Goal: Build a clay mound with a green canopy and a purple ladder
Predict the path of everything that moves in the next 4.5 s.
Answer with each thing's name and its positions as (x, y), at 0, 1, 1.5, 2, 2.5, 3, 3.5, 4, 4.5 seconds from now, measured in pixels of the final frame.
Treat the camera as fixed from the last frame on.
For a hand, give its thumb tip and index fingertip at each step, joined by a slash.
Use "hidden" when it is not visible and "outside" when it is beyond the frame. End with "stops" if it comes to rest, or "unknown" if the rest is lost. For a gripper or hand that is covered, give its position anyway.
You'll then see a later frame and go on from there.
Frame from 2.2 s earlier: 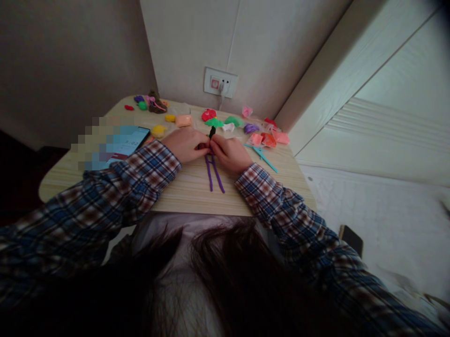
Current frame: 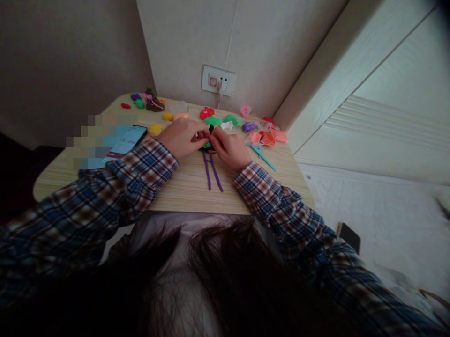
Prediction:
small purple clay piece: hidden (206, 141) (210, 136) (211, 136) (209, 137) (209, 134) stops

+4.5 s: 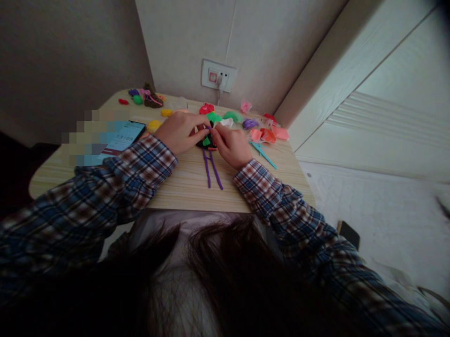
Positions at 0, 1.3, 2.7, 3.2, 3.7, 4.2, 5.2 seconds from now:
left hand: (209, 132)/(211, 132) (208, 133)/(208, 131) (209, 132)/(209, 132) (212, 131)/(202, 140) (212, 130)/(201, 141) (212, 131)/(200, 142) (213, 134)/(203, 143)

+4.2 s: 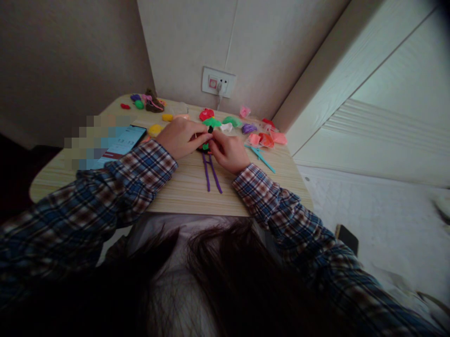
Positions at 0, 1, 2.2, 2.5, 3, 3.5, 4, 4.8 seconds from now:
small purple clay piece: (211, 135) (212, 138) (212, 136) (209, 134) (209, 139) (211, 135) (210, 137) (205, 128)
left hand: (212, 135)/(200, 146) (213, 138)/(203, 148) (210, 133)/(202, 143) (207, 137)/(207, 141) (211, 147)/(202, 148) (209, 139)/(201, 150) (212, 144)/(206, 144) (210, 123)/(208, 130)
right hand: (209, 142)/(209, 146) (206, 143)/(209, 147) (207, 139)/(207, 141) (208, 139)/(210, 146) (206, 136)/(210, 153) (211, 136)/(212, 145) (209, 137)/(211, 143) (218, 131)/(217, 142)

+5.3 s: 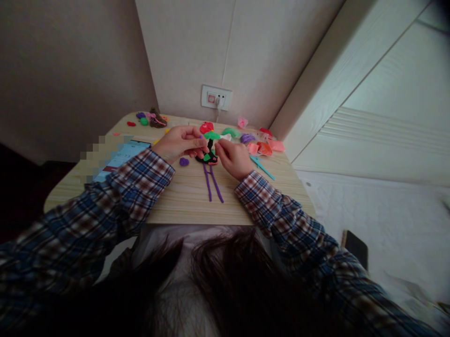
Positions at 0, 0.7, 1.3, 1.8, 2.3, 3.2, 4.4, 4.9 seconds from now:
small purple clay piece: (204, 141) (202, 139) (201, 137) (201, 139) (202, 137) (206, 150) stops
left hand: (208, 142)/(203, 143) (206, 141)/(206, 136) (203, 141)/(208, 140) (208, 140)/(202, 141) (204, 139)/(204, 140) (208, 153)/(213, 153) (211, 165)/(210, 160) (210, 162)/(210, 160)
right hand: (215, 145)/(217, 156) (214, 147)/(217, 157) (211, 151)/(212, 159) (209, 155)/(211, 162) (208, 156)/(208, 163) (207, 161)/(207, 164) (208, 156)/(205, 158) (207, 156)/(206, 159)

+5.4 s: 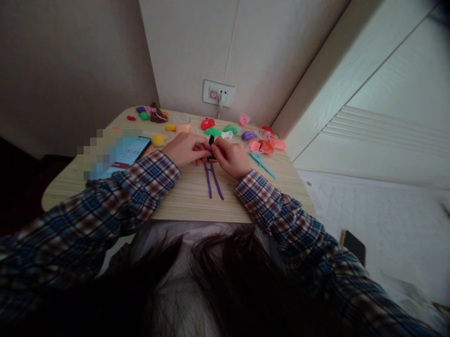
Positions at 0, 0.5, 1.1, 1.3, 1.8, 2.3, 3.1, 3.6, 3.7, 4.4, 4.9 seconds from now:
left hand: (211, 154)/(211, 155) (212, 155)/(208, 157) (213, 156)/(206, 159) (212, 158)/(207, 160) (208, 162)/(206, 164) stops
right hand: (212, 148)/(213, 153) (210, 150)/(212, 155) (210, 150)/(212, 156) (210, 152)/(211, 157) (207, 157)/(209, 160) stops

